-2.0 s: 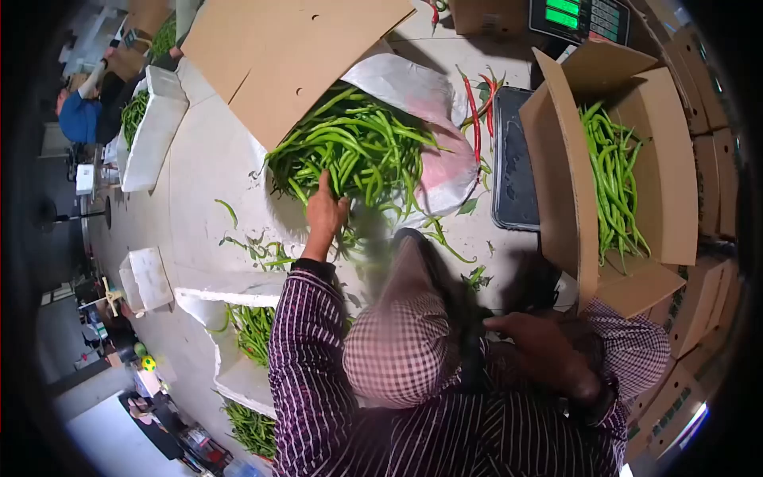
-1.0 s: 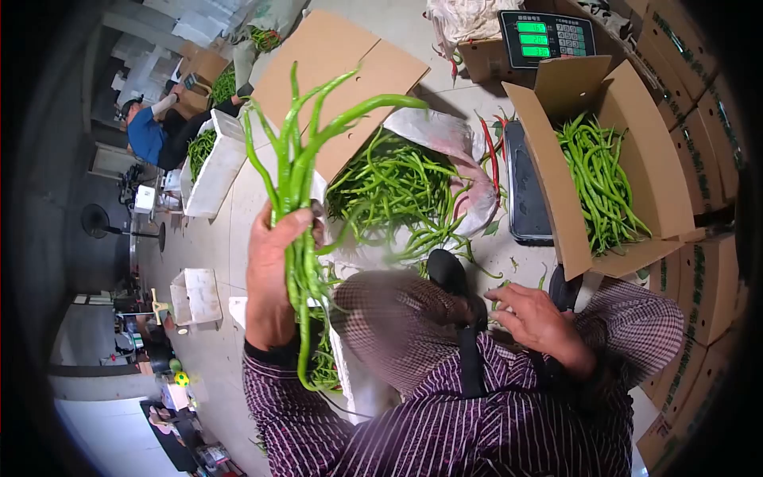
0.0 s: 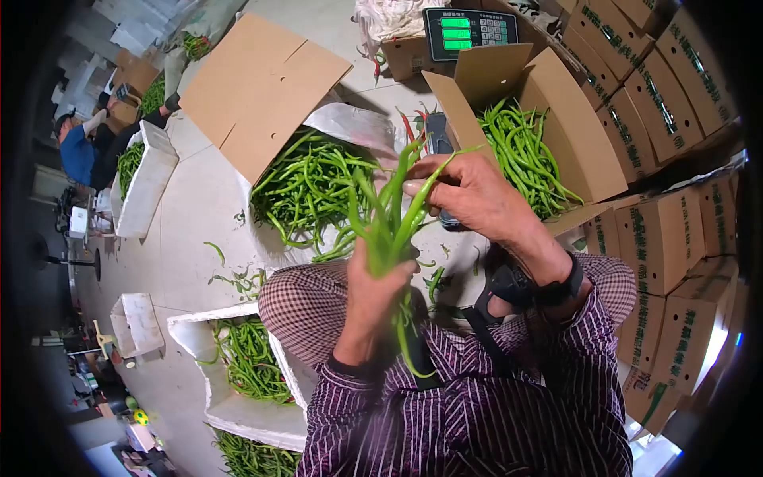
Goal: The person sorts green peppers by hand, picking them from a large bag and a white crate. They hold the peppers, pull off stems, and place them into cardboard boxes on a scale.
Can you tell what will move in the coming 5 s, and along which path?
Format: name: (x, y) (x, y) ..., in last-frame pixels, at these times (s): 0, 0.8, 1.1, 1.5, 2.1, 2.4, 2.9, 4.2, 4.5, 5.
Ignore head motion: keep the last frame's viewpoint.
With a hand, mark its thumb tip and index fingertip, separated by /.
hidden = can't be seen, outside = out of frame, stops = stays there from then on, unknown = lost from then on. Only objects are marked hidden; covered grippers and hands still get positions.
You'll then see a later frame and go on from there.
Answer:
bunch of long green peppers: (386, 233) (398, 233) (400, 238) (392, 241) (392, 301) (365, 251) (387, 251) (415, 231) (420, 235) (438, 233)
left hand: (412, 263)/(390, 225) (413, 267)/(390, 236) (419, 270)/(398, 235) (414, 264)/(403, 228) (380, 256)/(375, 234) (366, 262)/(373, 235) (402, 268)/(404, 218) (407, 247)/(397, 217) (407, 245)/(399, 222) (397, 239)/(394, 224)
right hand: (411, 198)/(405, 183) (441, 175)/(415, 153) (418, 190)/(399, 177) (440, 102)/(443, 116) (240, 255)/(243, 202) (433, 285)/(422, 263) (460, 306)/(457, 296) (415, 222)/(400, 210) (421, 217)/(411, 207) (422, 224)/(414, 207)

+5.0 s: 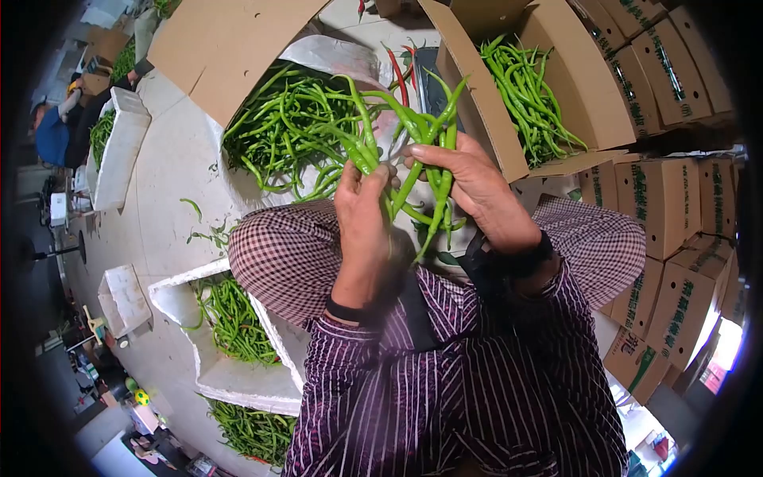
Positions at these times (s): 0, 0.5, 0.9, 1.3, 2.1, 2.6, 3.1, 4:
bunch of long green peppers: (436, 161) (456, 146) (446, 149) (423, 154) (489, 140) (450, 167) (492, 168) (414, 192)
left hand: (387, 169)/(384, 152) (387, 169)/(369, 149) (381, 176)/(367, 158) (394, 168)/(385, 156) (150, 321)/(151, 317) (394, 186)/(384, 142) (205, 195)/(185, 176) (261, 196)/(284, 171)
right hand: (418, 148)/(407, 131) (443, 163)/(437, 131) (427, 175)/(425, 136) (406, 183)/(409, 155) (499, 138)/(470, 119) (442, 192)/(417, 176) (466, 165)/(456, 136) (397, 218)/(374, 204)

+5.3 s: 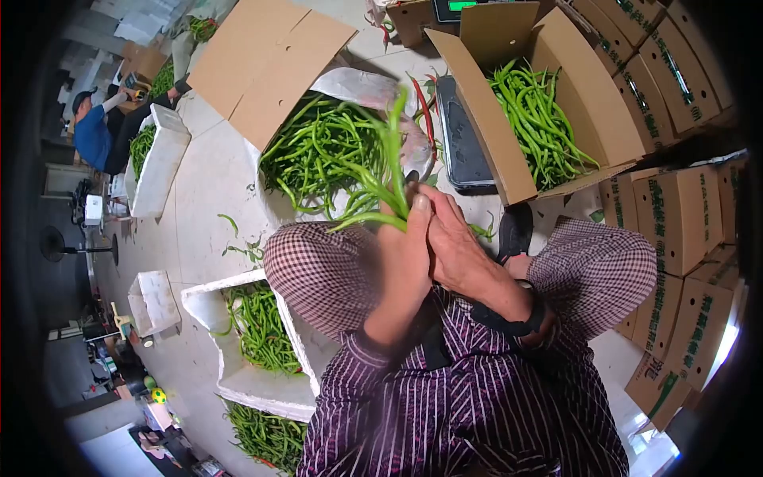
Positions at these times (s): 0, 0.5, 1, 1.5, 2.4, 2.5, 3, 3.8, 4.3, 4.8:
bunch of long green peppers: (391, 191) (395, 195) (401, 205) (414, 195) (520, 89) (525, 98) (542, 96) hidden hidden hidden
left hand: (423, 201)/(422, 190) (416, 205)/(410, 186) (408, 211)/(398, 160) (417, 208)/(393, 156) (531, 65)/(520, 55) (526, 85)/(511, 78) (540, 133)/(559, 115) (283, 164)/(284, 153) (297, 166)/(294, 144) (302, 142)/(305, 127)
right hand: (411, 239)/(409, 197) (454, 261)/(436, 234) (511, 214)/(475, 232) (531, 224)/(503, 231) (553, 223)/(535, 219) (546, 225)/(527, 224) (531, 231)/(518, 229) (486, 213)/(478, 213) (432, 213)/(426, 218) (417, 206)/(415, 212)

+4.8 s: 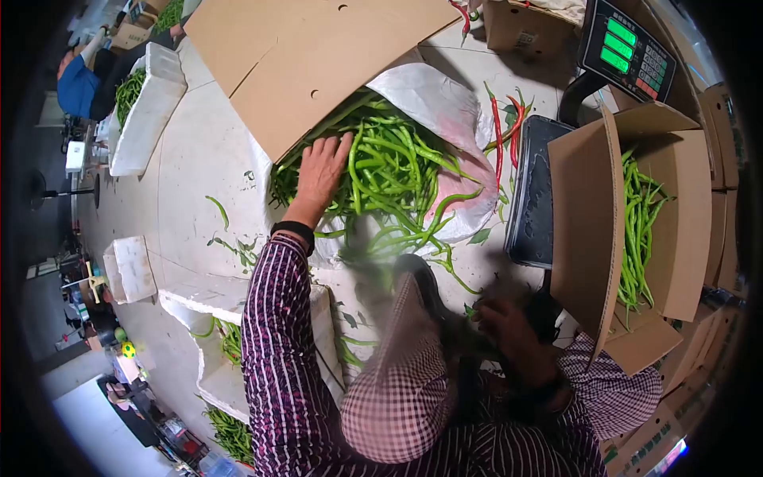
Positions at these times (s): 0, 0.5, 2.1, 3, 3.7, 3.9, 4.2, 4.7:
bunch of long green peppers: hidden (355, 149) (182, 238) (504, 378) (482, 375) (472, 385) (497, 354) (506, 371)
left hand: (338, 159)/(346, 139) (360, 170)/(369, 161) (223, 267)/(208, 212) (520, 386)/(523, 351) (492, 342)/(489, 323) (481, 340)/(483, 324) (505, 356)/(507, 329) (495, 352)/(500, 329)
right hand: (484, 310)/(476, 309) (480, 305)/(473, 302) (495, 330)/(481, 317) (524, 389)/(523, 355) (547, 421)/(559, 406) (606, 417)/(613, 388) (489, 388)/(502, 349) (530, 376)/(512, 350)

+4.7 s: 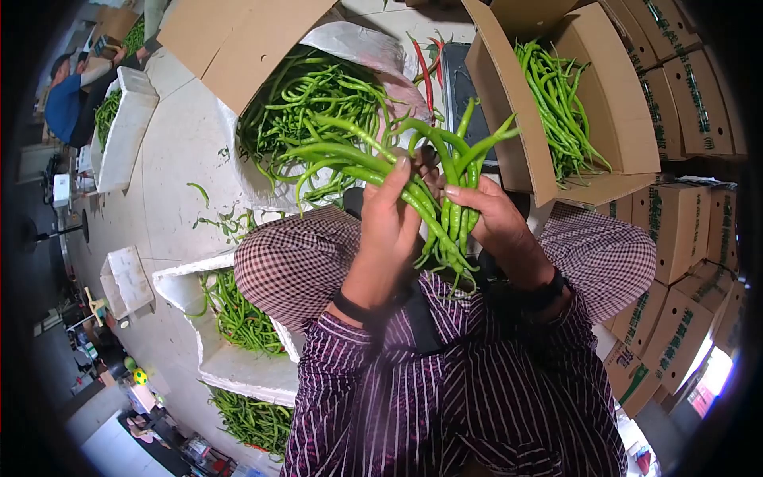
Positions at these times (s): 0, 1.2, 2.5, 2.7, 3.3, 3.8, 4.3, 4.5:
bunch of long green peppers: (429, 191) (411, 175) (414, 250) (421, 218) (476, 198) (517, 175) (448, 202) (449, 206)
left hand: (404, 163)/(407, 150) (424, 177)/(408, 163) (109, 300)/(114, 285) (146, 332)/(145, 328) (377, 258)/(372, 222) (450, 211)/(438, 178) (439, 192)/(442, 164) (431, 175)/(451, 167)
right hand: (455, 189)/(430, 173) (440, 215)/(426, 186) (450, 145)/(421, 139) (429, 189)/(414, 167) (459, 211)/(438, 174) (500, 200)/(489, 174) (438, 247)/(427, 203) (439, 233)/(423, 196)

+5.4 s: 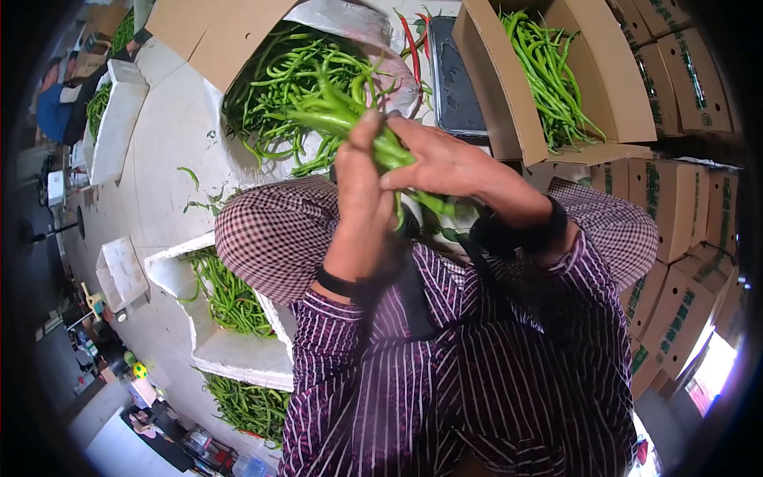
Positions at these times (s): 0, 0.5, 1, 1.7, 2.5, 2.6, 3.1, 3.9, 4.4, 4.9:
bunch of long green peppers: (381, 145) (364, 168) (379, 167) (382, 145) (404, 136) (406, 140) (438, 139) (474, 149) (526, 199) (524, 206)
left hand: (379, 116)/(385, 113) (315, 124)/(356, 89) (330, 121)/(369, 92) (414, 160)/(399, 105) (431, 150)/(426, 135) (432, 149)/(425, 130) (447, 154)/(426, 110) (482, 159)/(477, 107) (509, 219)/(524, 171) (526, 209)/(525, 195)
right hand: (393, 167)/(386, 135) (476, 128)/(450, 126) (473, 142)/(398, 173) (465, 193)/(463, 167) (459, 165)/(454, 133) (462, 159)/(456, 127) (521, 147)/(514, 123) (575, 131)/(575, 103) (579, 101)/(555, 98) (577, 106)/(553, 112)

